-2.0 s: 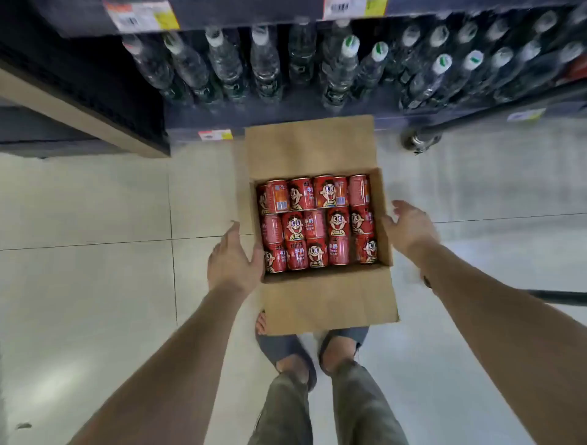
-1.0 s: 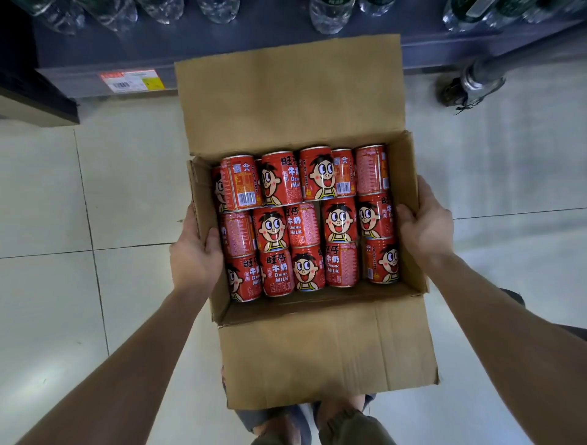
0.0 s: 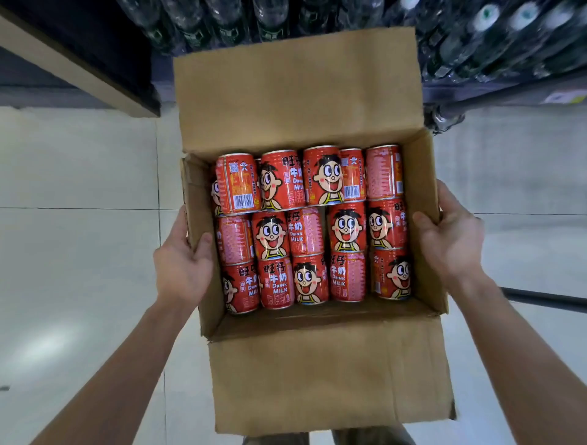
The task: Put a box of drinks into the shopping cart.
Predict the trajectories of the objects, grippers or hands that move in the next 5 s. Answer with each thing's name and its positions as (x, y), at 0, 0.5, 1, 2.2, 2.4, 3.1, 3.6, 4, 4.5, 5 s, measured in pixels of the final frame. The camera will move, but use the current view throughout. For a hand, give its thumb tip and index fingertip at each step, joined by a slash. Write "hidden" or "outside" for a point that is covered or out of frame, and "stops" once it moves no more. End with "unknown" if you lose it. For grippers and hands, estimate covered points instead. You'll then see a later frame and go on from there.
open cardboard box of red cans: (313, 233) (291, 407) hidden hidden hidden hidden hidden hidden hidden outside
red milk drink can: (282, 180) (155, 334) hidden hidden hidden hidden hidden hidden hidden hidden
red milk drink can: (323, 174) (294, 322) hidden hidden hidden hidden hidden hidden hidden hidden
red milk drink can: (238, 184) (90, 289) outside hidden hidden hidden hidden hidden hidden outside
red milk drink can: (383, 172) (517, 294) hidden hidden hidden hidden hidden hidden hidden hidden
left hand: (205, 232)/(189, 202) outside unknown
right hand: (420, 212)/(426, 178) outside unknown

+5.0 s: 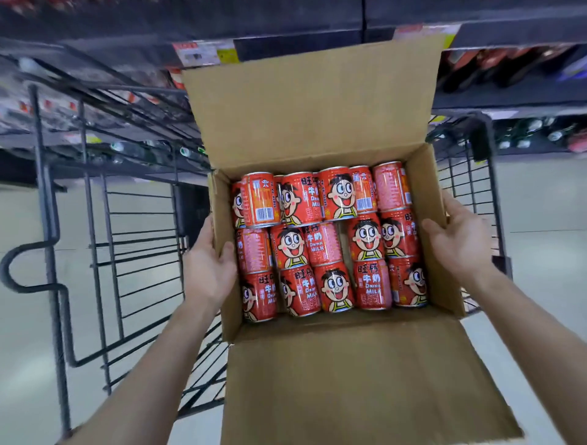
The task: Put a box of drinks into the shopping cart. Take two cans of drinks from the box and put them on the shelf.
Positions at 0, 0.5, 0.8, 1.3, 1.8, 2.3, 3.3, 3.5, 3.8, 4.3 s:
open cardboard box of red cans: (333, 243) (327, 235) stops
red milk drink can: (300, 198) (303, 204) (304, 208) (302, 206) (306, 202) (305, 207) (285, 179) (281, 161) (432, 117) hidden
red milk drink can: (338, 193) (331, 199) (330, 203) (330, 202) (328, 197) (330, 200) (357, 183) (409, 163) hidden hidden
red milk drink can: (260, 199) (271, 206) (274, 211) (279, 207) (279, 207) (279, 207) (279, 207) (279, 207) (279, 207) hidden
red milk drink can: (392, 186) (373, 192) (370, 194) stops
left hand: (226, 241)/(218, 211) (252, 236)/(241, 215) (256, 237)/(244, 219) (277, 212)/(266, 206) (324, 212)/(288, 193) (321, 211)/(292, 193) (311, 192)/(280, 156) (319, 181)/(278, 108) (519, 183)/outside unknown
right hand: (429, 221)/(427, 189) (398, 219)/(400, 196) (394, 221)/(400, 198) (370, 190)/(390, 178) (310, 203)/(337, 197) (317, 202)/(336, 196) (342, 189)/(366, 155) (371, 173)/(406, 116) unknown

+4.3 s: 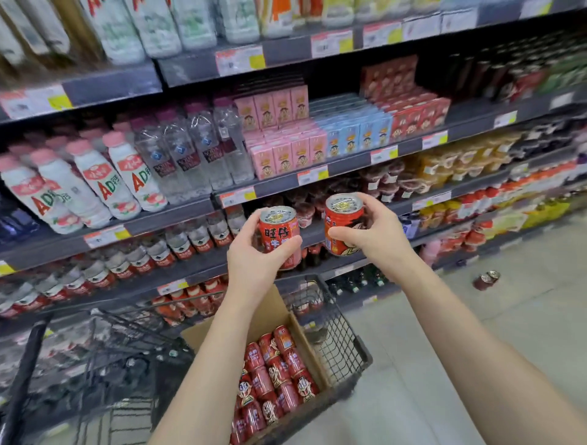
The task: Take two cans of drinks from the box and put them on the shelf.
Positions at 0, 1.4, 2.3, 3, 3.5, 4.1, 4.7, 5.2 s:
red milk drink can: (280, 237) (484, 93) (474, 95) (470, 97) (469, 89) (462, 80) stops
red milk drink can: (344, 224) (563, 58) (490, 80) (453, 81) (445, 77) (438, 73) (431, 72) (432, 71)
left hand: (299, 238)/(279, 211) (489, 98)/(476, 81) (481, 93)/(454, 84) (481, 94)/(458, 82) (480, 87)/(459, 72) (475, 79)/(455, 61) (468, 84)/(455, 65) (469, 83)/(455, 63)
right hand: (329, 230)/(342, 198) (510, 89)/(513, 72) (447, 103)/(443, 87) (418, 103)/(416, 86) (408, 99)/(408, 84) (401, 94)/(402, 81) (393, 93)/(397, 77) (393, 93)/(398, 78)

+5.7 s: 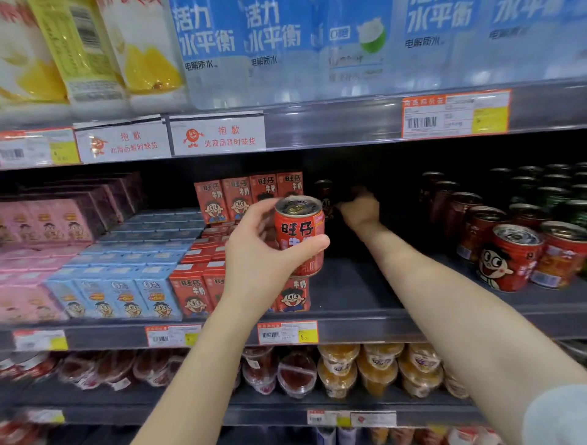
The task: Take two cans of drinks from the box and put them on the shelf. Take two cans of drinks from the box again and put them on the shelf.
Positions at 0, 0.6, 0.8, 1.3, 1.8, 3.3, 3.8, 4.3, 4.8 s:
red milk drink can: (299, 235) (335, 229) (342, 234) (333, 225) (326, 213) (331, 216) hidden hidden hidden
left hand: (326, 245)/(294, 203) (363, 238)/(322, 200) (365, 246)/(310, 190) (325, 232)/(296, 201) (309, 227)/(288, 198) (254, 334)/(243, 291) unknown
right hand: (338, 205)/(348, 193) (328, 233)/(330, 208) (338, 239)/(340, 217) (324, 230)/(338, 210) (320, 221)/(338, 202) (312, 310)/(296, 267) outside outside outside

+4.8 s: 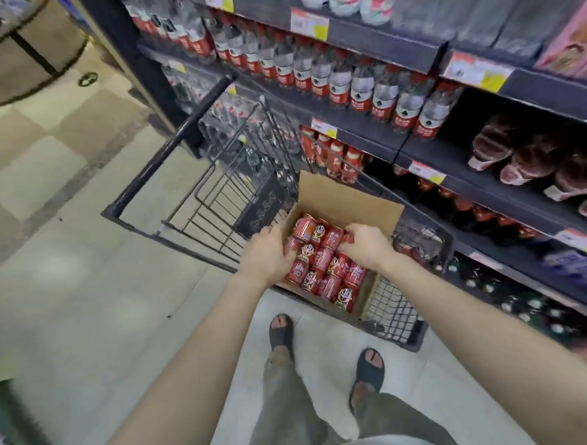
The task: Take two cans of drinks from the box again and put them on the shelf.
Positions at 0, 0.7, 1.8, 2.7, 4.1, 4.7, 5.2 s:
red milk drink can: (305, 228) (305, 228) (316, 220) (386, 161) hidden hidden outside
red milk drink can: (367, 250) (367, 250) (359, 241) (466, 210) hidden hidden outside
left hand: (290, 247)/(280, 230) (303, 225)/(298, 214) (325, 226)/(316, 212) (402, 183)/(401, 135) unknown
right hand: (344, 245)/(346, 231) (362, 248)/(372, 250) (349, 239)/(366, 237) (432, 207)/(496, 186) unknown

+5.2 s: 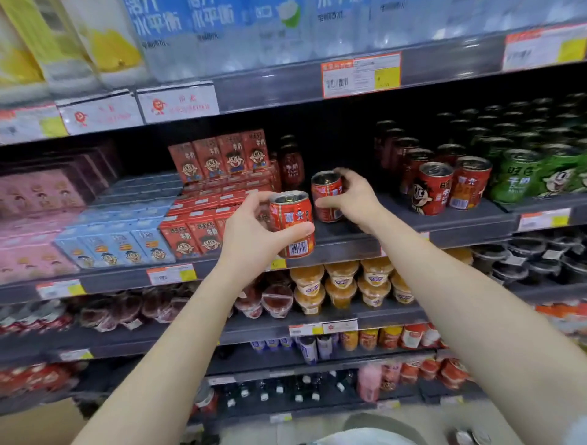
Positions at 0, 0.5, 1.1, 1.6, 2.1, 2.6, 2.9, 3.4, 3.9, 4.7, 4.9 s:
red milk drink can: (292, 224) (302, 218) (309, 206) (313, 200) (320, 186) (336, 176) (337, 172) (335, 155) (335, 148) stops
red milk drink can: (328, 195) (321, 171) (314, 156) (312, 150) stops
left hand: (310, 226)/(282, 196) (319, 220)/(290, 190) (327, 217)/(299, 183) (333, 213)/(305, 178) (340, 190)/(311, 162) (352, 194)/(318, 161) (329, 188)/(305, 162) (325, 184)/(297, 164) (319, 182)/(287, 152) (320, 184)/(305, 153) (310, 201)/(298, 168)
right hand: (316, 205)/(333, 173) (312, 177)/(325, 154) (307, 163)/(318, 144) (306, 157)/(314, 144) (318, 154)/(317, 164) (330, 180)/(333, 162) (327, 174)/(337, 159) (328, 155)/(343, 144) (330, 154)/(338, 140) (336, 167)/(342, 150) (336, 182)/(340, 162)

